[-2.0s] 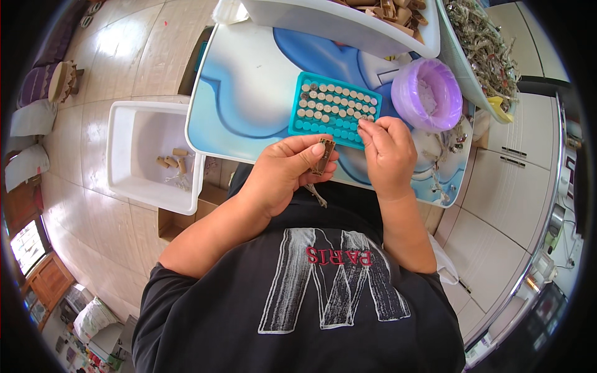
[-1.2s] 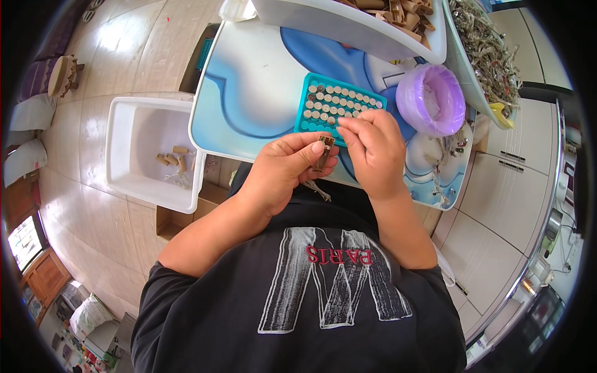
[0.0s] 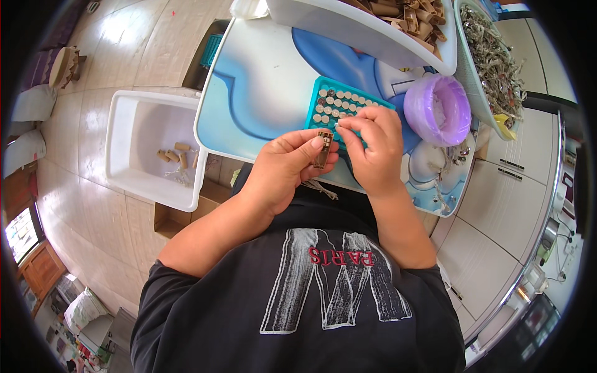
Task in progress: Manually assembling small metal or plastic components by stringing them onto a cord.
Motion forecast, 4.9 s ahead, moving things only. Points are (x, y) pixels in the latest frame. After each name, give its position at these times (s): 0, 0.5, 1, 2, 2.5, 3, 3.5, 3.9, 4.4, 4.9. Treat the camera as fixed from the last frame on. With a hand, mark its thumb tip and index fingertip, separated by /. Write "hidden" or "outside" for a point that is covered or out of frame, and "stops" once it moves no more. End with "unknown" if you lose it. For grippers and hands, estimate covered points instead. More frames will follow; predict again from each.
brown battery housing with LED wire: (323, 149) (322, 153) (315, 156) (319, 150) (332, 170) (332, 164) (332, 173) (342, 172) (360, 181) (358, 172)
tan cork-shaped plastic cover: hidden hidden hidden (350, 128) (353, 169) (355, 179) (344, 171) (348, 169) (361, 178) (361, 170)
small silver button batteries: (337, 126) (326, 142) hidden hidden hidden hidden hidden hidden hidden hidden
left hand: (319, 137)/(331, 136) (319, 140)/(330, 136) (317, 137)/(328, 139) (315, 133)/(330, 130) (336, 150)/(344, 153) (334, 143)/(343, 145) (336, 139)/(357, 157) (354, 168)/(359, 154) (359, 168)/(348, 149) (357, 180)/(355, 167)
right hand: (344, 128)/(347, 124) (334, 148)/(338, 144) (392, 30)/(388, 16) (375, 134)/(375, 118) (347, 192)/(358, 141) (340, 198)/(368, 153) (335, 194)/(357, 151) (338, 191)/(357, 152) (379, 169)/(368, 162) (378, 168)/(370, 157)

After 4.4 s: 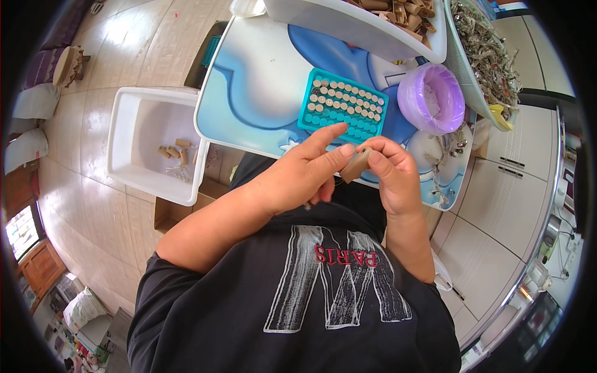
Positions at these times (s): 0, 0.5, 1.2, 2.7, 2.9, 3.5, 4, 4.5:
brown battery housing with LED wire: (354, 168) (352, 158) (350, 159) (338, 157) (336, 158) (338, 160) (183, 97) hidden
tan cork-shaped plastic cover: (355, 165) (355, 156) (352, 157) (340, 156) (338, 157) (340, 158) (182, 94) hidden
left hand: (351, 152)/(342, 138) (351, 167)/(349, 155) (348, 153)/(352, 157) (338, 136)/(356, 146) (338, 138)/(355, 146) (338, 141)/(355, 149) (160, 84)/(180, 65) (176, 137)/(173, 135)
right hand: (372, 155)/(361, 150) (371, 153)/(363, 145) (429, 93)/(426, 91) (356, 159)/(363, 154) (352, 158)/(360, 153) (354, 156)/(362, 154) (368, 151)/(380, 137) outside

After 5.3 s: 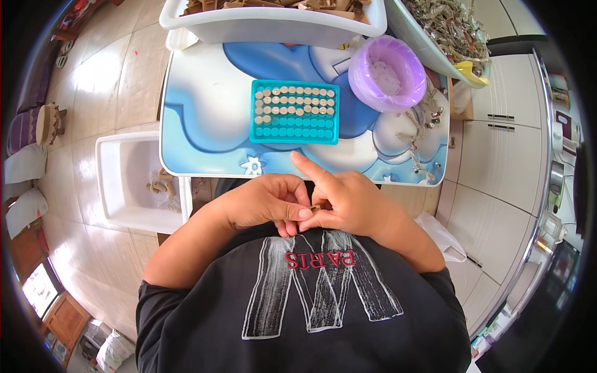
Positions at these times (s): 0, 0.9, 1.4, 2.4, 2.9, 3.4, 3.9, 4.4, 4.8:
brown plastic housing half: (313, 210) (303, 191) (297, 181) hidden hidden hidden hidden hidden hidden
silver LED wire bundle with small circuit board: hidden (445, 128) (321, 165) (336, 153) (331, 158) (328, 159) (330, 162) (333, 161) (335, 157)
left hand: (310, 207)/(305, 207) (317, 201)/(328, 199) (306, 155)/(323, 165) (326, 168)/(324, 173) (322, 161)/(324, 172) (316, 157)/(322, 173) (314, 158)/(323, 173) (318, 159)/(328, 169) (317, 158)/(331, 170)
right hand: (309, 223)/(295, 158) (461, 135)/(456, 125) (327, 218)/(320, 205) (343, 174)/(351, 146) (337, 179)/(349, 138) (337, 181)/(349, 138) (345, 179)/(355, 139) (359, 168)/(358, 138) (362, 165)/(352, 140)

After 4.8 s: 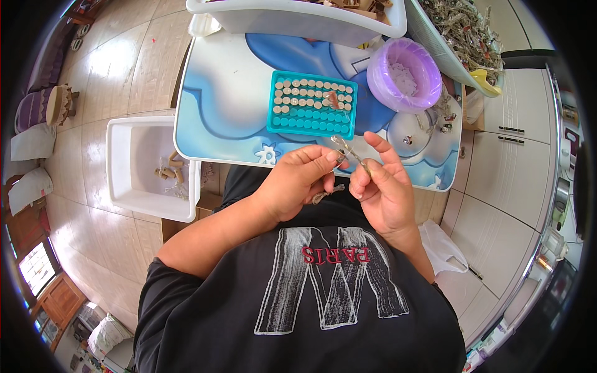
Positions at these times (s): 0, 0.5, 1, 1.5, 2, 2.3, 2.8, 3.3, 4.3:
silver LED wire bundle with small circuit board: (349, 152) (343, 150) (358, 155) (377, 154) (388, 149) (388, 161) (389, 158) (405, 173) (426, 131)
silver LED wire bundle with small circuit board: (326, 194) (321, 193) hidden hidden hidden hidden hidden hidden (372, 201)
left hand: (331, 151)/(344, 165) (332, 153)/(342, 165) (345, 156)/(346, 148) (352, 140)/(347, 139) (360, 136)/(355, 139) (362, 141)/(355, 144) (363, 144)/(355, 150) (355, 139)/(347, 145) (351, 184)/(353, 179)
right hand: (375, 161)/(367, 137) (366, 160)/(369, 142) (350, 166)/(347, 162) (398, 140)/(384, 144) (422, 150)/(394, 122) (394, 160)/(403, 136) (386, 169)/(397, 159) (449, 156)/(431, 166) (443, 147)/(435, 141)

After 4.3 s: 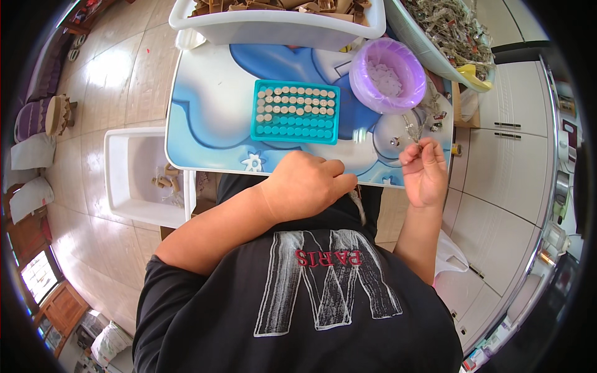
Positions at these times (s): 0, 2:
silver LED wire bundle with small circuit board: (358, 205) (270, 204)
left hand: (337, 189)/(338, 184) (278, 134)/(298, 143)
right hand: (431, 147)/(423, 141) (316, 151)/(319, 146)

